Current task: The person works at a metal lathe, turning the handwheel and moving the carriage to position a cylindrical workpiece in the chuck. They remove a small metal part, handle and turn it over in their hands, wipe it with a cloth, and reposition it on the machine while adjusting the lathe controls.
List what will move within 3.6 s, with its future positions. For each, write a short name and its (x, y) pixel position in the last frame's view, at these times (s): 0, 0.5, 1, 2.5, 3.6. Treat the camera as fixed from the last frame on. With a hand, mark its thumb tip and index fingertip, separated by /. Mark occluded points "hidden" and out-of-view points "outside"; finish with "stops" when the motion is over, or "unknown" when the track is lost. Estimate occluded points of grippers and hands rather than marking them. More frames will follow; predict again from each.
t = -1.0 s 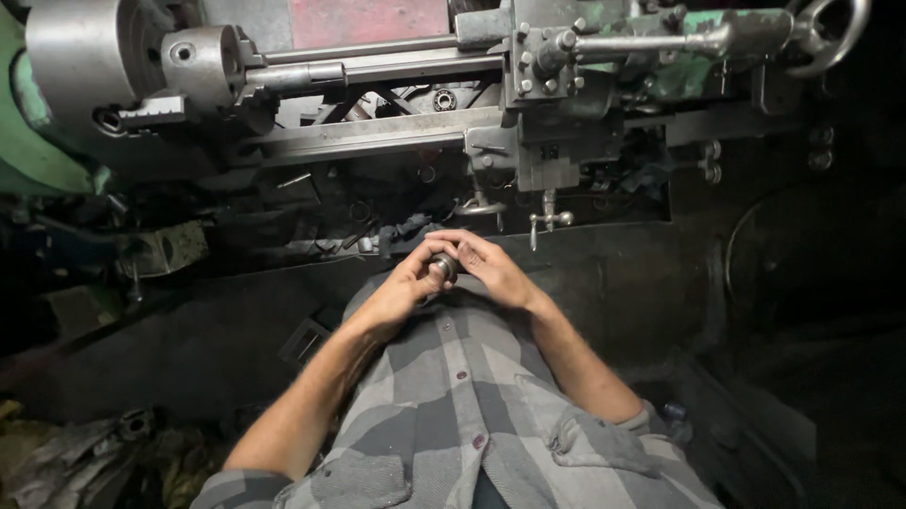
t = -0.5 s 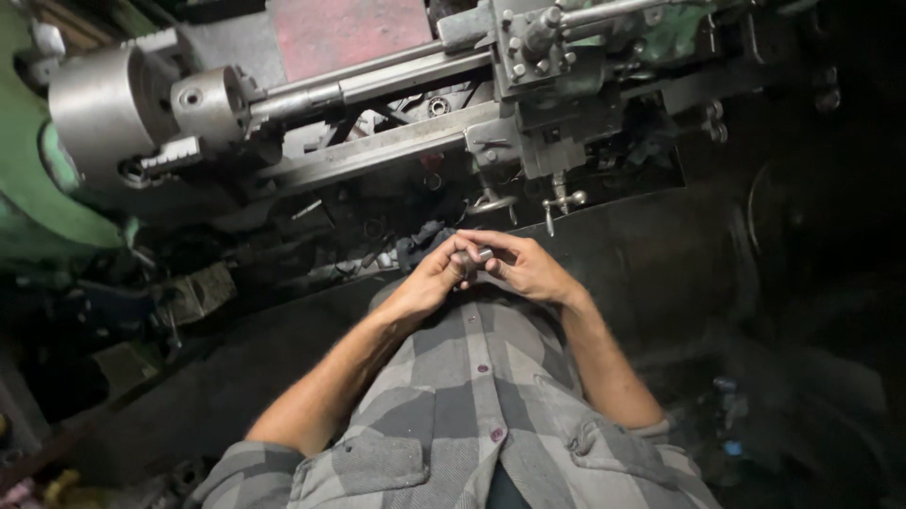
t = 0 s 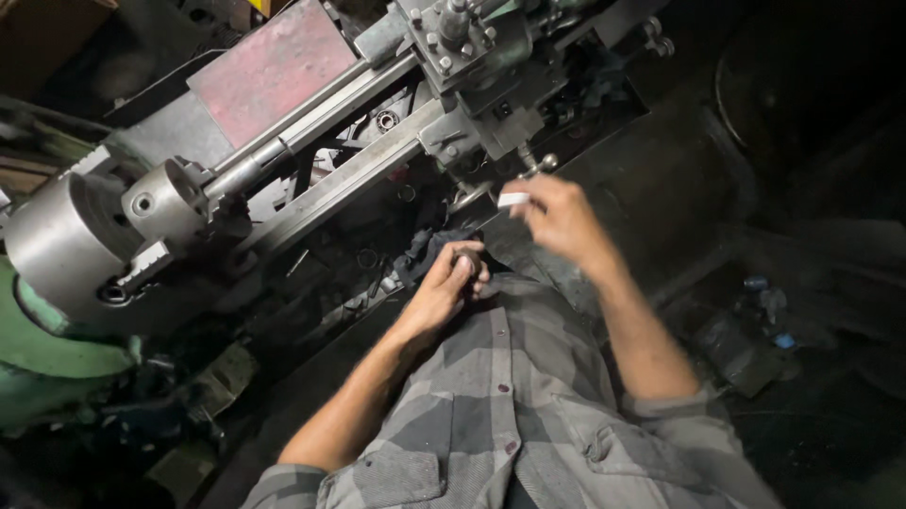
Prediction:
shiny steel ring: (467, 262) (431, 267) (486, 249) (420, 259) outside
small cylindrical steel sleeve: (514, 199) (511, 165) (509, 128) (518, 122) (844, 209)
left hand: (470, 261)/(481, 250) (438, 261)/(449, 236) (476, 255)/(439, 197) (416, 259)/(425, 242) outside
right hand: (519, 209)/(508, 195) (497, 155)/(506, 125) (488, 223)/(470, 232) (514, 140)/(515, 106) (863, 216)/(831, 221)

